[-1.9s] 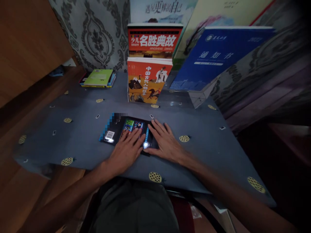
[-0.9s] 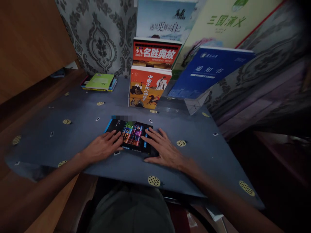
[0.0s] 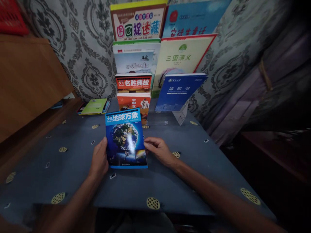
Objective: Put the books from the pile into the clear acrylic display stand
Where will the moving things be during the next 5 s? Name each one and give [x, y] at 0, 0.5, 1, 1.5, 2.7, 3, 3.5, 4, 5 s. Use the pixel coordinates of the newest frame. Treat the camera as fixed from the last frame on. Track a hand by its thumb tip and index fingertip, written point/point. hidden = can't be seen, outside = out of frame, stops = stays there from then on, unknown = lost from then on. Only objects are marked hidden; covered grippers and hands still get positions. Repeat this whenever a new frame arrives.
blue book with Earth cover: [125, 138] [132, 156] [131, 156] [132, 157] [132, 157] [131, 156] [131, 156] [130, 155] [123, 152]
left hand: [110, 135]/[115, 141] [114, 152]/[111, 153] [113, 154]/[109, 144] [114, 155]/[107, 140] [136, 150]/[142, 144] [144, 163]/[153, 158] [147, 170]/[160, 169] [151, 176]/[161, 176] [138, 179]/[146, 179]
right hand: [143, 145]/[140, 146] [145, 149]/[145, 151] [111, 163]/[110, 160] [115, 156]/[114, 140] [135, 131]/[130, 128] [136, 131]/[130, 129] [136, 131]/[130, 129] [134, 137]/[129, 135] [112, 144]/[105, 143]

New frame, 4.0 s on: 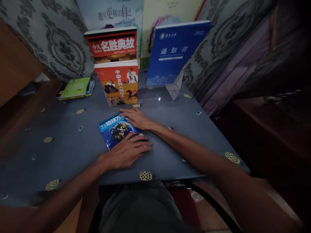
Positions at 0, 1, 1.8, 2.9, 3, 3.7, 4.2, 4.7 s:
blue book with Earth cover: [121, 136] [114, 134] [114, 135] [117, 134] [116, 135] [119, 134] [120, 136] [120, 137]
left hand: [143, 153]/[154, 151] [130, 158]/[139, 156] [131, 160]/[141, 159] unknown
right hand: [125, 118]/[119, 116] [101, 128]/[95, 127] [120, 133]/[117, 123] [123, 152]/[118, 129] [123, 152]/[116, 129] [127, 131]/[126, 124] [134, 127]/[130, 122] [125, 123]/[122, 116]

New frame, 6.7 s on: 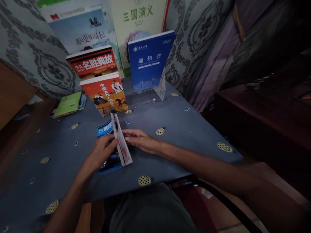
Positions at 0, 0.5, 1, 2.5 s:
blue book with Earth cover: [113, 144] [113, 145] [114, 146] [109, 130]
left hand: [120, 138]/[120, 144] [120, 137]/[119, 145] [115, 140]/[113, 142] unknown
right hand: [123, 140]/[117, 133] [122, 143]/[119, 134] [122, 142]/[121, 136] [131, 129]/[128, 129]

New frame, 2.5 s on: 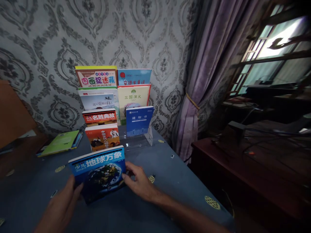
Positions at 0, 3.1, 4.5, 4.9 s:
blue book with Earth cover: [101, 175] [138, 117] [139, 121] [139, 120]
right hand: [122, 175]/[119, 175] [150, 120]/[149, 116] [151, 120]/[147, 122] [151, 120]/[147, 121]

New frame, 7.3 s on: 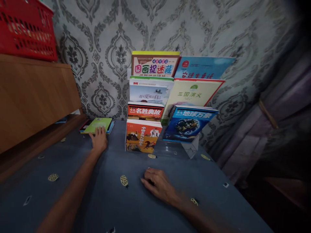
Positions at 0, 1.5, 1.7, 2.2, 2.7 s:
green book with girl on cover: [98, 126] hidden [119, 184] [119, 191] [121, 193]
right hand: [141, 178]/[150, 187] [141, 177]/[148, 187] [145, 171]/[147, 180] [136, 191]/[131, 179] [136, 195]/[131, 180]

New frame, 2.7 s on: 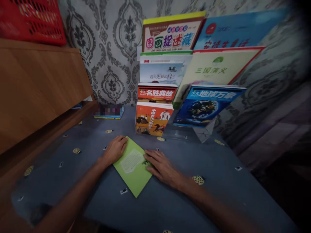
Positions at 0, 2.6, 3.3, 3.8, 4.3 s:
green book with girl on cover: [133, 165] [145, 159] [143, 172] [141, 174] [140, 174]
left hand: [126, 143]/[129, 140] [131, 148]/[129, 155] [121, 151]/[120, 149] [118, 174]/[121, 167] [117, 177]/[123, 168]
right hand: [146, 168]/[141, 157] [157, 168]/[147, 159] [147, 165]/[147, 160] [130, 172]/[122, 166] [114, 171]/[112, 155]

